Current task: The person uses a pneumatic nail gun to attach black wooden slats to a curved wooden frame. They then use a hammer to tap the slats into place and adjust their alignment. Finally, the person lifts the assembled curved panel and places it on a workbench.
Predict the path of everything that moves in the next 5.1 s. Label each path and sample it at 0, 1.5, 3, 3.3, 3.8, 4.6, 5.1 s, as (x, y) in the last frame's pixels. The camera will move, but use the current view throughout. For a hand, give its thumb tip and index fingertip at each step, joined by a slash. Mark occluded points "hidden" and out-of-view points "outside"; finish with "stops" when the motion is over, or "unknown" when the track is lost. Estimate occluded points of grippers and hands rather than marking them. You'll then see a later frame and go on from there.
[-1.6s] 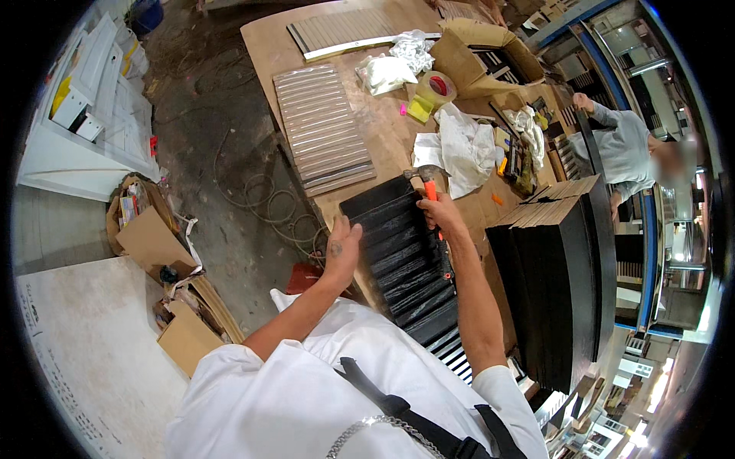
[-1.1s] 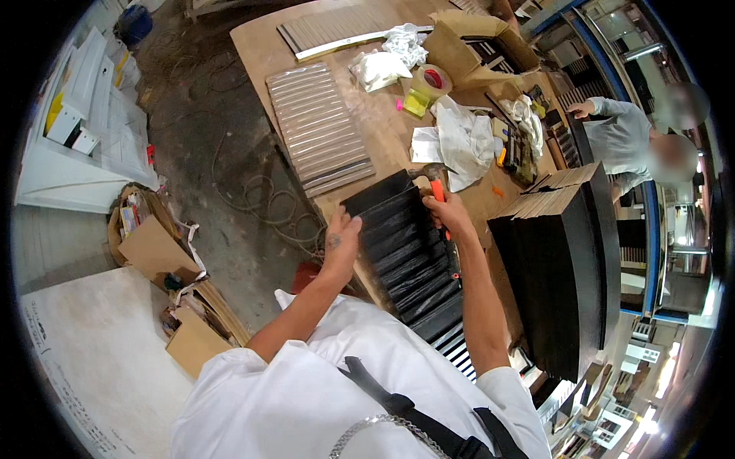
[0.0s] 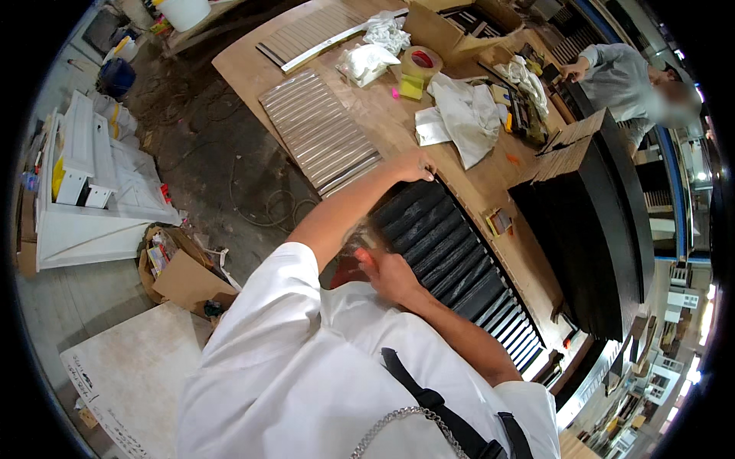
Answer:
claw hammer with orange and black handle: (385, 275) (421, 288) (462, 214) (469, 237) (400, 316) (425, 280) (413, 314)
left hand: (430, 181)/(433, 171) (432, 200)/(438, 190) (387, 242)/(387, 253) (404, 224)/(394, 206) (440, 211)/(442, 200) (451, 217)/(450, 210) (451, 216)/(452, 211)
right hand: (363, 261)/(372, 259) (395, 280)/(403, 275) (444, 206)/(445, 204) (450, 217)/(453, 217) (374, 301)/(382, 299) (405, 265)/(411, 254) (383, 299)/(393, 297)

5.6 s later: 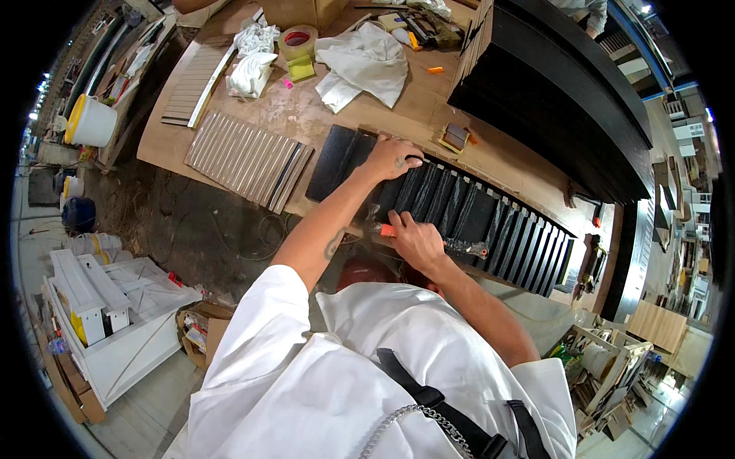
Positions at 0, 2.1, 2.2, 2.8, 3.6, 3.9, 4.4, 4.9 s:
claw hammer with orange and black handle: (425, 239) (445, 262) (443, 259) (453, 284) (458, 265) (464, 288) (487, 228) (479, 185)
left hand: (419, 164)/(418, 157) (436, 177)/(434, 167) (438, 178)/(436, 168) (443, 178)/(443, 169) (452, 183)/(450, 173) (456, 185)/(452, 176) (428, 216)/(410, 191) (429, 242)/(429, 253)
right hand: (399, 232)/(394, 214) (417, 256)/(420, 237) (420, 251)/(421, 231) (418, 285)/(425, 275) (433, 262)/(430, 246) (434, 289)/(441, 280) (467, 212)/(473, 202) (453, 182)/(455, 179)

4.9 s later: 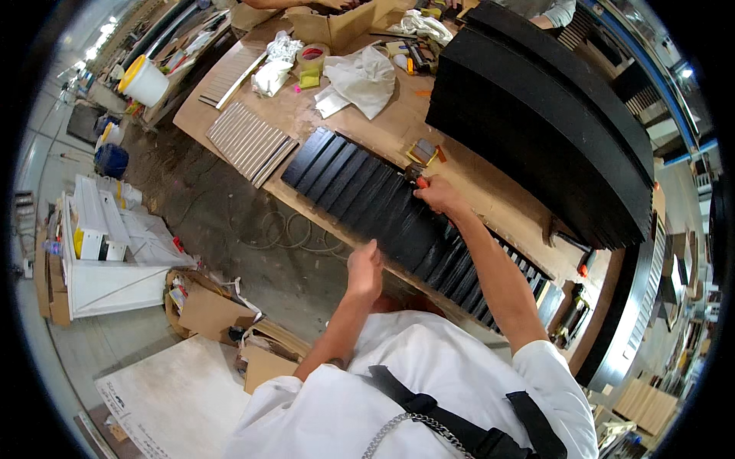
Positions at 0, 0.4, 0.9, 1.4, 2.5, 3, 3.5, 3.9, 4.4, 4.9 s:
claw hammer with orange and black handle: (446, 202) (457, 207) (461, 209) (473, 202) (497, 242) (445, 328) (434, 325) (443, 326) (432, 319) (487, 290)
left hand: (373, 239)/(370, 249) (382, 247)/(382, 256) (384, 248)/(384, 246) (383, 248)/(383, 250) (435, 221)/(425, 200) (448, 220)/(453, 209) (449, 217)/(453, 207) (448, 218)/(453, 207) (447, 218)/(451, 208) (426, 220)/(414, 199)
right hand: (417, 194)/(423, 193) (426, 200)/(433, 199) (435, 195)/(440, 199) (451, 180)/(454, 194) (472, 215)/(476, 225) (418, 316)/(423, 303) (405, 307)/(412, 298) (408, 316)/(413, 310) (403, 306)/(409, 306) (464, 272)/(471, 262)

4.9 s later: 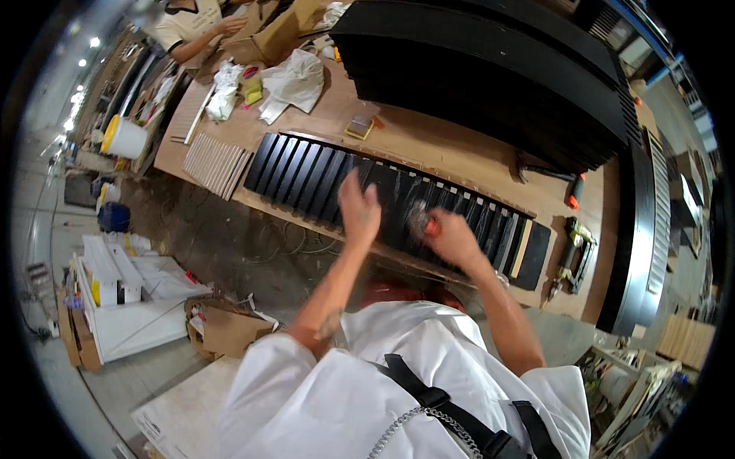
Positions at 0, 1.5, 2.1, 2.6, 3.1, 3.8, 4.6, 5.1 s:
claw hammer with orange and black handle: (454, 244) (465, 175) (471, 193) (486, 196) (496, 208) (504, 211) (526, 214) (526, 228)
left hand: (371, 187)/(355, 171) (383, 248)/(386, 253) (398, 252)/(400, 262) (416, 256)/(417, 254) (435, 278)/(434, 275) (431, 268)/(436, 266) (445, 272)/(451, 274) (455, 277)/(464, 281)
right hand: (421, 230)/(429, 219) (431, 162)/(440, 171) (443, 191)/(448, 189) (456, 195)/(454, 193) (466, 203)/(472, 205) (473, 207)/(479, 208) (498, 210)/(498, 210) (503, 223)/(507, 225)

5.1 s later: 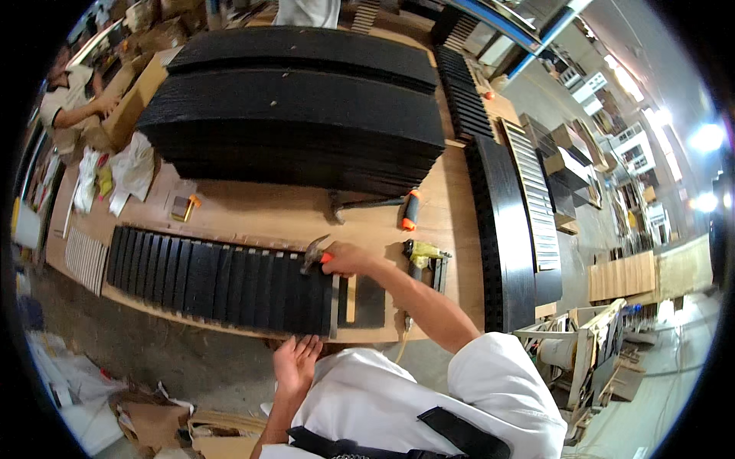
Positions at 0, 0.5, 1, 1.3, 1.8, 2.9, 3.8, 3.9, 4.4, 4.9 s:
claw hammer with orange and black handle: (354, 267) (373, 262) (374, 266) (380, 276) (379, 363) (380, 361) (387, 362) (385, 363) stops
left hand: (290, 336)/(303, 336) (299, 334)/(307, 337) (305, 330)/(320, 330) (316, 305)/(318, 298) (330, 269)/(329, 259) (331, 268)/(331, 260) (336, 272)/(331, 262) stops
right hand: (326, 270)/(333, 270) (341, 269)/(348, 269) (342, 270)/(349, 270) (347, 262)/(355, 268) (344, 372)/(347, 361) (337, 365)/(346, 359) (343, 377)/(347, 366) (343, 379)/(345, 368) (341, 378)/(347, 368) (342, 367)/(346, 361)

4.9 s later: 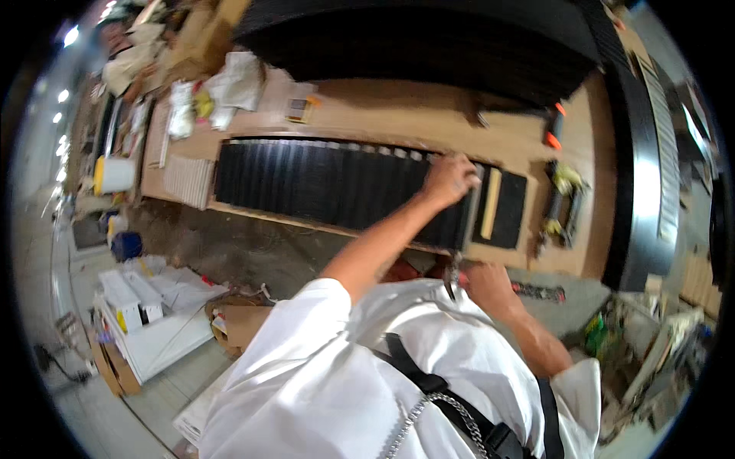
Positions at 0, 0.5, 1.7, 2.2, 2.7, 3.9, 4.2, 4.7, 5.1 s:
claw hammer with orange and black handle: (503, 287) (513, 135) (479, 108) stops
black slatted wooden panel: (339, 186) (339, 186) (332, 179) (346, 190) (334, 184) (631, 332) (620, 292) (667, 254) (662, 237)
left hand: (476, 182)/(473, 171) (449, 167)/(442, 158) (212, 175)/(207, 168) (225, 180)/(220, 172) (194, 170)/(195, 166) (655, 295)/(659, 259) (650, 265)/(650, 271) (671, 203)/(676, 222) (657, 172)/(666, 180)
right hand: (465, 286)/(471, 280) (492, 141)/(492, 123) (486, 217)/(512, 210) (471, 225)/(482, 220) (485, 222)/(509, 207) (550, 457)/(564, 442) (554, 442)/(559, 429) (608, 404)/(607, 391) (643, 362)/(643, 346)

